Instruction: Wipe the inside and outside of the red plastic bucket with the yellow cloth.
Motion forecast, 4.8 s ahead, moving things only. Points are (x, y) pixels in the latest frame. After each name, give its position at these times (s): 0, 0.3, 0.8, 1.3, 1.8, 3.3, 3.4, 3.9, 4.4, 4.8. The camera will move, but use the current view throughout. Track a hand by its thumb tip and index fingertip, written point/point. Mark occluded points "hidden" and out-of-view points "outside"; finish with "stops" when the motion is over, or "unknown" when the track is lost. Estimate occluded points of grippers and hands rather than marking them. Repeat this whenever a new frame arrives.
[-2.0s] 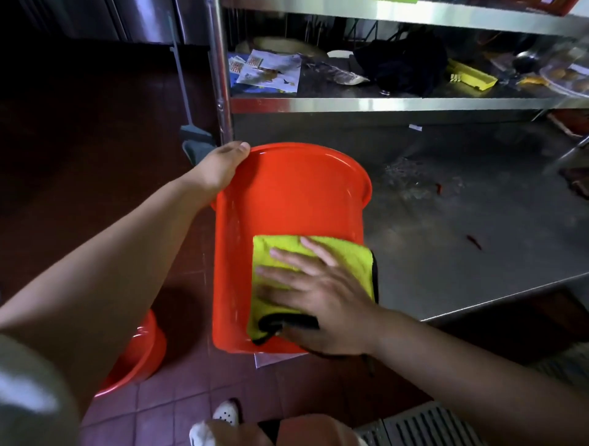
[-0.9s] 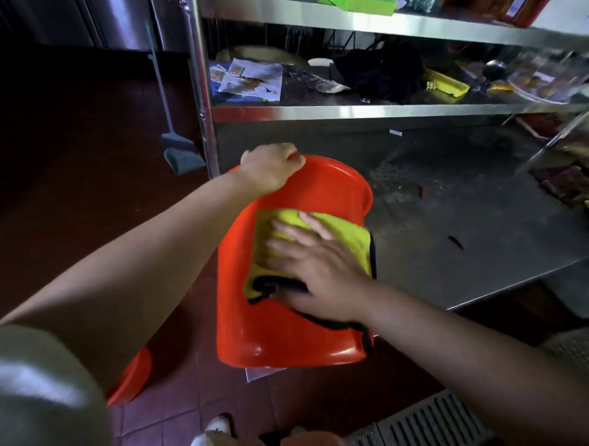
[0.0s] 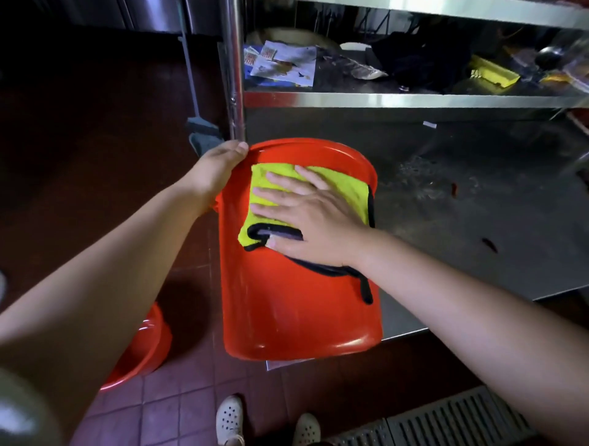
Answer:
red plastic bucket: (299, 250) (298, 251) (304, 246) (304, 260) (301, 254) (308, 245) (313, 243) (316, 244) (309, 242) (308, 241)
yellow cloth with black trim: (308, 213) (324, 302) (322, 180) (334, 304) (332, 192) (339, 247) (349, 281) (336, 216) (339, 253) (342, 248)
left hand: (245, 145)/(252, 160) (243, 145)/(248, 160) (240, 145)/(251, 158) (246, 142)/(255, 156) (290, 137)/(294, 145) (245, 159)/(247, 166) (248, 157)/(254, 155) (291, 129)/(289, 129) (265, 137)/(275, 144) (268, 134)/(275, 139)
right hand: (266, 236)/(250, 205) (287, 335)/(266, 300) (293, 184)/(278, 160) (296, 340)/(276, 301) (307, 201)/(297, 176) (302, 271)/(285, 235) (311, 308)/(293, 270) (300, 231)/(286, 203) (299, 276)/(288, 238) (306, 267)/(290, 233)

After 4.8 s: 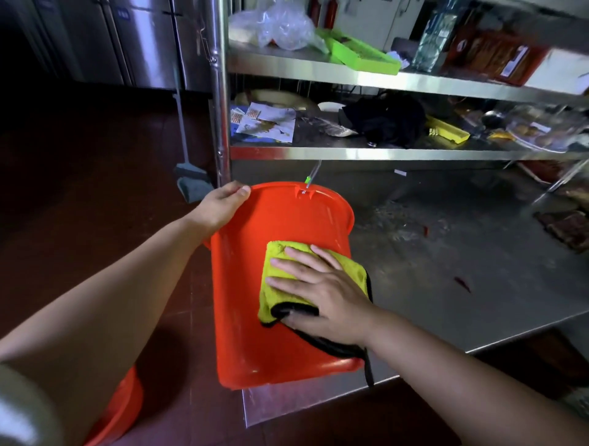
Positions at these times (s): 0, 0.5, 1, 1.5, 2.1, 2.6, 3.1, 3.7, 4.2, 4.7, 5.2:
red plastic bucket: (285, 283) (286, 281) (285, 285) (286, 301) (292, 303) (290, 307) (274, 302) (277, 299) (284, 299) (280, 294) (275, 296)
yellow cloth with black trim: (315, 291) (310, 258) (321, 262) (314, 256) (321, 275) (317, 262) (297, 342) (298, 279) (309, 301) (306, 277) (298, 312)
left hand: (248, 186)/(255, 191) (240, 187)/(245, 198) (240, 191)/(244, 200) (271, 193)/(283, 168) (293, 189)/(284, 204) (305, 195)/(288, 200) (262, 190)/(256, 192) (242, 196)/(240, 220) (284, 187)/(284, 188) (263, 188)/(264, 189) (253, 188)/(255, 185)
right hand: (281, 310)/(267, 277) (275, 270)/(268, 236) (293, 275)/(289, 236) (279, 266)/(282, 224) (289, 290)/(275, 257) (280, 278)/(277, 250) (268, 377)/(241, 336) (262, 299)/(250, 262) (275, 319)/(259, 285) (273, 295)/(261, 257) (269, 337)/(245, 305)

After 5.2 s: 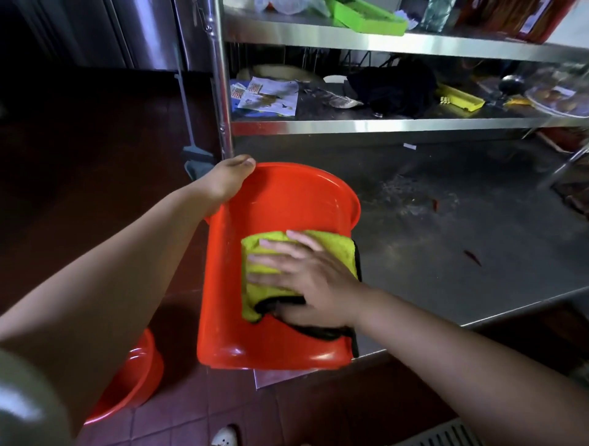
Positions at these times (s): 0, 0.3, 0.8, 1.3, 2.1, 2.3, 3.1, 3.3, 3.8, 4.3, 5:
red plastic bucket: (279, 267) (283, 262) (276, 267) (275, 260) (271, 271) (263, 274) (281, 271) (277, 269) (272, 275) (286, 267) (288, 264)
yellow cloth with black trim: (299, 279) (304, 196) (305, 301) (292, 197) (297, 210) (306, 214) (281, 245) (297, 231) (319, 241) (308, 282) (352, 273)
left hand: (253, 159)/(256, 158) (240, 162)/(247, 162) (234, 166)/(240, 174) (216, 170)/(215, 185) (249, 155)/(245, 165) (230, 168)/(232, 178) (212, 182)/(205, 201) (215, 180)/(207, 204) (217, 209)/(202, 215) (243, 194)/(218, 203) (240, 196)/(216, 205)
right hand: (272, 303)/(248, 272) (281, 202)/(264, 179) (276, 331)/(255, 293) (266, 204)/(254, 177) (276, 212)/(269, 180) (290, 209)/(292, 187) (238, 268)/(232, 217) (259, 237)/(261, 191) (284, 232)/(293, 195) (265, 317)/(250, 268) (311, 278)/(324, 229)

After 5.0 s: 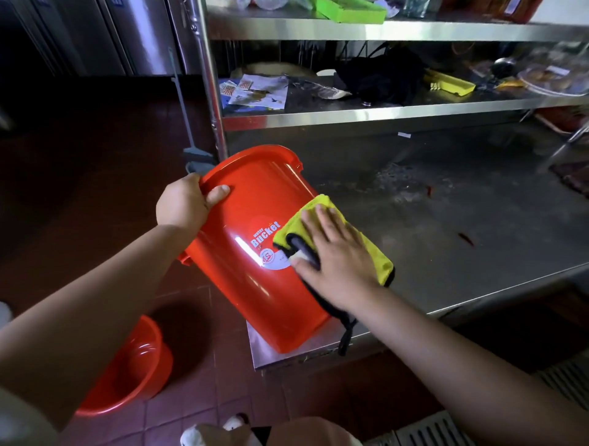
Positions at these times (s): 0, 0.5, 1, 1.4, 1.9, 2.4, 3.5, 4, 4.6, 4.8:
red plastic bucket: (276, 246) (285, 240) (267, 246) (259, 255) (265, 250) (254, 250) (244, 250) (233, 254) (247, 258) (258, 266)
yellow cloth with black trim: (333, 250) (325, 264) (329, 235) (275, 232) (259, 212) (309, 258) (302, 254) (234, 198) (303, 240) (264, 205)
left hand: (226, 183)/(205, 193) (238, 180)/(216, 195) (196, 175)/(203, 185) (206, 154)/(201, 182) (183, 177)/(191, 207) (193, 165)/(200, 170) (162, 175)/(162, 201) (151, 193)/(140, 217) (175, 201)/(160, 218) (179, 202)/(166, 223)
right hand: (294, 255)/(306, 210) (295, 301)/(279, 252) (313, 223)/(313, 195) (234, 251)/(230, 203) (217, 224)/(225, 178) (278, 278)/(283, 228) (275, 276)/(282, 226) (189, 194)/(208, 159) (265, 245)/(276, 199) (223, 197)/(237, 157)

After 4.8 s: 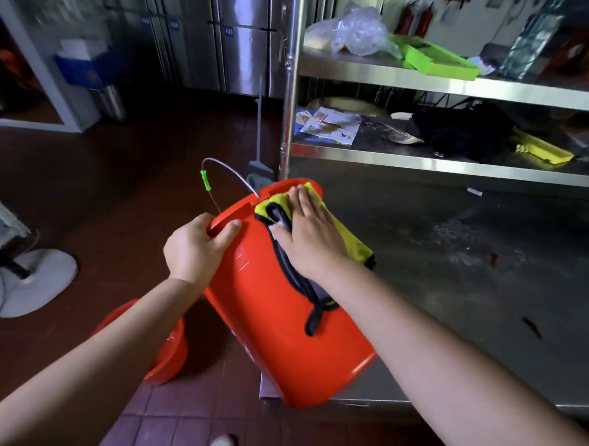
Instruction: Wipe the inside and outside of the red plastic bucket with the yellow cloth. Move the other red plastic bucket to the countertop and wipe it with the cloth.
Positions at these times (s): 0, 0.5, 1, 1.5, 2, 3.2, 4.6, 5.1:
red plastic bucket: (290, 294) (235, 319) (114, 314) (118, 276) (179, 242) (191, 270) stops
red plastic bucket: (155, 345) (155, 345) (155, 345) (155, 345) (155, 345) (155, 345) (81, 297) (173, 209)
yellow cloth with black trim: (311, 237) (293, 289) (241, 305) (179, 285) (197, 274) (187, 288) (74, 279) (132, 212)
left hand: (235, 217)/(218, 233) (143, 249)/(140, 279) (72, 225)/(53, 230) (117, 243)/(126, 230) (165, 247)/(170, 239) (165, 297)/(161, 291) outside (58, 185)/(47, 186)
right hand: (274, 221)/(297, 186) (261, 287)/(268, 239) (235, 304)/(228, 274) (178, 290)/(180, 269) (193, 288)/(194, 261) (188, 296)/(179, 281) (73, 279)/(70, 267) (127, 214)/(130, 192)

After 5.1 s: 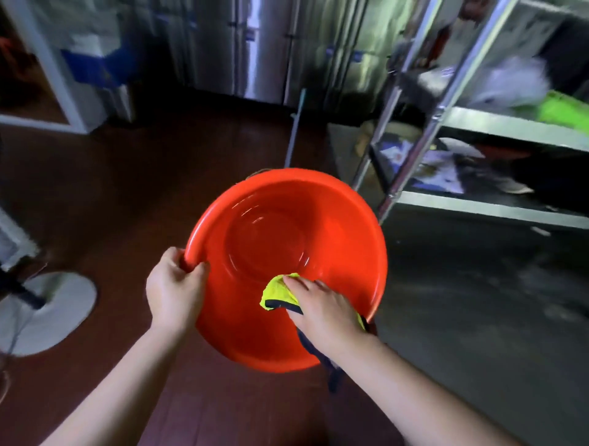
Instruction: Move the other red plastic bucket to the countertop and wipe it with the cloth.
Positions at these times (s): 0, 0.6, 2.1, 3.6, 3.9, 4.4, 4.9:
red plastic bucket: (285, 269) (476, 354) (480, 328) (479, 342) (483, 351) (488, 345) (480, 347)
yellow cloth with black trim: (291, 298) (484, 378) (425, 348) (440, 333) (421, 384) (432, 334) (414, 392)
left hand: (201, 263)/(192, 267) (448, 309)/(444, 311) (373, 352)/(371, 340) (385, 372)/(383, 357) (386, 381)/(385, 363) (381, 361)/(375, 345) (371, 388)/(373, 377)
right hand: (286, 301)/(282, 269) (478, 382)/(469, 345) (396, 339)/(402, 317) (412, 326)/(419, 309) (392, 385)/(402, 351) (405, 327)/(417, 308) (383, 393)/(392, 355)

